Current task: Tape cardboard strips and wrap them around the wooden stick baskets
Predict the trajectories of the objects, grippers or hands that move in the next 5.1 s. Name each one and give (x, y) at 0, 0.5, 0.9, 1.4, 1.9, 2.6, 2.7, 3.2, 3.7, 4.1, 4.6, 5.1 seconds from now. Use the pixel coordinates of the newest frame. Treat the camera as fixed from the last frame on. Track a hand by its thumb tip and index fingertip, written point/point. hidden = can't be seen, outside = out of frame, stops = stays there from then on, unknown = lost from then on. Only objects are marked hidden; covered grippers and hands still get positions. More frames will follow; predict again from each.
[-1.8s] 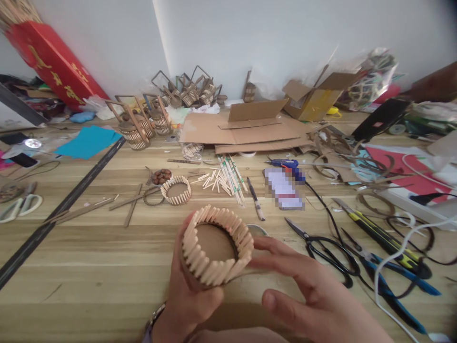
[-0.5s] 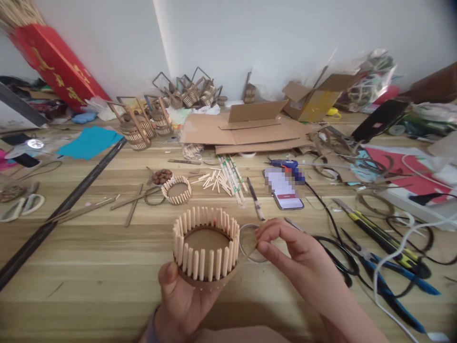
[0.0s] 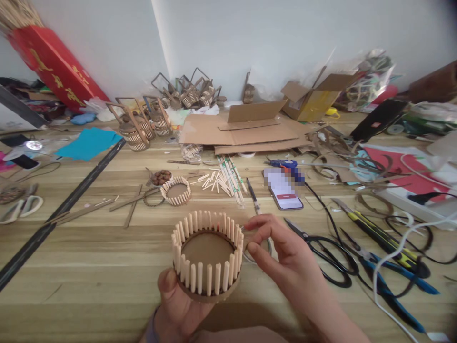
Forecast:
round wooden stick basket with cardboard base: (207, 255) (215, 239) (209, 244) (194, 243) (191, 240) (199, 252) (199, 253) (205, 257) (193, 254) (187, 261) (188, 252) (199, 247)
thin roll of double-sided tape: (256, 245) (256, 245) (256, 245) (256, 245) (256, 245) (256, 245) (256, 245) (256, 245) (254, 244) (238, 228) (216, 205) (216, 205)
left hand: (172, 265)/(204, 227) (193, 230)/(207, 219) (212, 279)/(216, 223) (195, 279)/(198, 217) (181, 270)/(191, 216) (190, 304)/(210, 236) (188, 307)/(210, 231) (188, 300)/(211, 232) (171, 276)/(192, 229) (159, 275)/(191, 232) (168, 261)/(189, 226) (179, 249)/(198, 218)
right hand: (249, 241)/(255, 252) (248, 250)/(253, 261) (244, 255)/(246, 266) (242, 277)/(231, 255) (246, 267)/(246, 234) (237, 258)/(242, 273) (235, 258)/(245, 273) (231, 256)/(237, 259) (264, 266)/(258, 263) (249, 243)/(247, 247) (252, 217)/(243, 211) (290, 235)/(288, 231)

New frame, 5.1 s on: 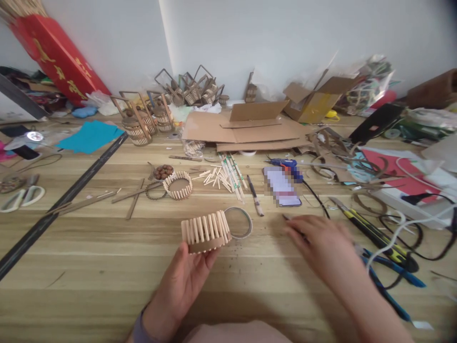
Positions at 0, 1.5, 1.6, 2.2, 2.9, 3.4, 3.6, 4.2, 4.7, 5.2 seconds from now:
round wooden stick basket with cardboard base: (206, 232) (232, 238) (234, 230) stops
long curved cardboard strip: hidden hidden hidden hidden (247, 227) (243, 207) (242, 207) (242, 224) (248, 248) (203, 230)
left hand: (183, 238)/(201, 211) (219, 254)/(235, 225) (208, 235)/(229, 215) unknown

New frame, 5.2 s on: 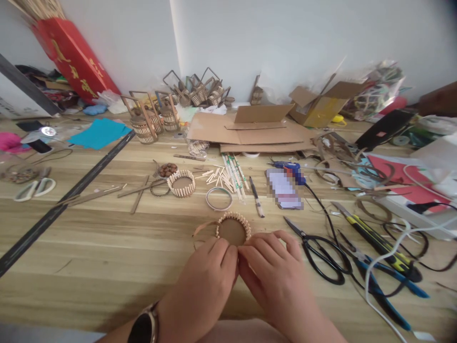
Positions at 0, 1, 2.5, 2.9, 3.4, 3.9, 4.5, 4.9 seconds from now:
thin roll of double-sided tape: (218, 198) (219, 197) (239, 224) (264, 222) (250, 244) (254, 238) (263, 270) (266, 267)
short cardboard strip piece: hidden (248, 233) (220, 233) (232, 247) (234, 250) (232, 247) (235, 258) (236, 258)
left hand: (233, 257)/(236, 270) (228, 208)/(234, 197) (219, 235)/(223, 236) (225, 253)/(228, 242) (230, 252)/(232, 234) (232, 245)/(228, 251) (238, 258)/(239, 255) (241, 263)/(240, 256)
right hand: (244, 251)/(240, 260) (247, 230)/(245, 224) (244, 243)/(239, 249) (266, 232)/(258, 233) (240, 250)/(242, 231) (252, 242)/(254, 236) (247, 261)/(246, 271) (249, 258)/(249, 271)

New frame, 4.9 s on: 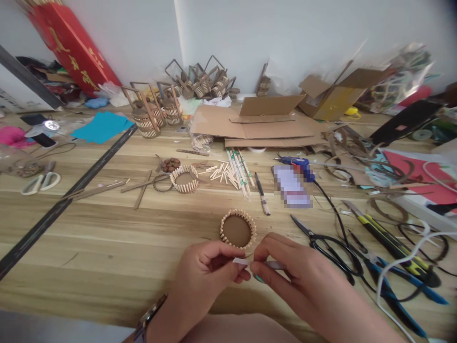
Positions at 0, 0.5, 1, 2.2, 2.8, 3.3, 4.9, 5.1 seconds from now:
thin roll of double-sided tape: (271, 267) (272, 265) (272, 265) (270, 263) (267, 259) (263, 253) hidden (250, 201)
short cardboard strip piece: (242, 259) (244, 261) (245, 263) (245, 267) (249, 259) (251, 261) (211, 238) (217, 240)
left hand: (247, 265)/(246, 258) (253, 268)/(249, 262) (257, 269)/(254, 267) (238, 264)/(247, 274) (234, 276)/(239, 260) (241, 259)/(255, 262) (202, 229)/(199, 240) (216, 238)/(217, 244)
right hand: (255, 260)/(255, 273) (255, 261)/(258, 271) (254, 260)/(259, 270) (255, 262)/(260, 265) (266, 261)/(258, 269) (266, 259)/(257, 272) unknown

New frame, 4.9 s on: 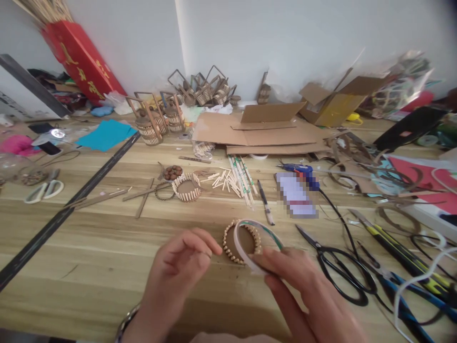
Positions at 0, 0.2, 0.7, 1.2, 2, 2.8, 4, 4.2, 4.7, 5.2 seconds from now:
thin roll of double-sided tape: hidden (253, 212) (225, 183) stops
black scissors: (333, 263) (333, 263) (333, 263) (333, 263) (303, 297) (279, 289) (288, 296) (321, 289) (345, 275) (345, 275)
short cardboard strip piece: (214, 254) (219, 256) (232, 245) (240, 255) (248, 259) (251, 255) (253, 256) (259, 262) (267, 270) (278, 277)
left hand: (204, 245)/(201, 256) (219, 254)/(219, 260) (238, 248)/(233, 237) (246, 261)/(239, 260) (255, 256)/(245, 258) (258, 259)/(249, 261) (262, 258)/(253, 266) (262, 258)/(254, 267) (274, 270)/(256, 277) (257, 258)/(258, 267)

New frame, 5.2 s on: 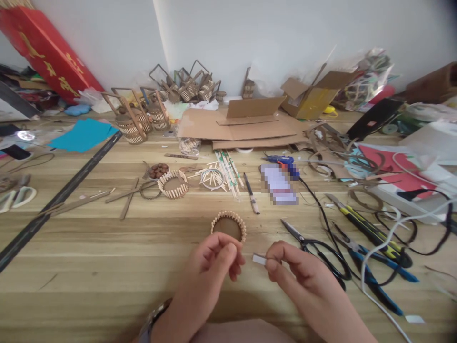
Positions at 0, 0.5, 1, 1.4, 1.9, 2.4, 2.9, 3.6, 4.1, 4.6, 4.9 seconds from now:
short cardboard strip piece: (260, 259) (257, 256) (253, 264) (253, 271) (244, 255) (241, 256) (242, 257) (243, 258) (242, 260) (245, 262) (240, 253)
left hand: (239, 243)/(241, 252) (258, 261)/(249, 269) (246, 262)/(248, 267) (241, 269)/(244, 274) (234, 255)/(236, 261) (231, 257)/(238, 266) (232, 258)/(240, 268) (232, 261)/(238, 273) (231, 262)/(237, 273) (235, 264)/(239, 276) (234, 249)/(232, 256)
right hand: (267, 257)/(272, 277) (260, 254)/(262, 263) (257, 262)/(257, 273) (256, 264)/(258, 278) (258, 257)/(254, 267) (247, 252)/(243, 262) (250, 254)/(245, 263) (252, 256)/(245, 267) (250, 259)/(243, 269) (253, 259)/(249, 274) (274, 250)/(270, 262)

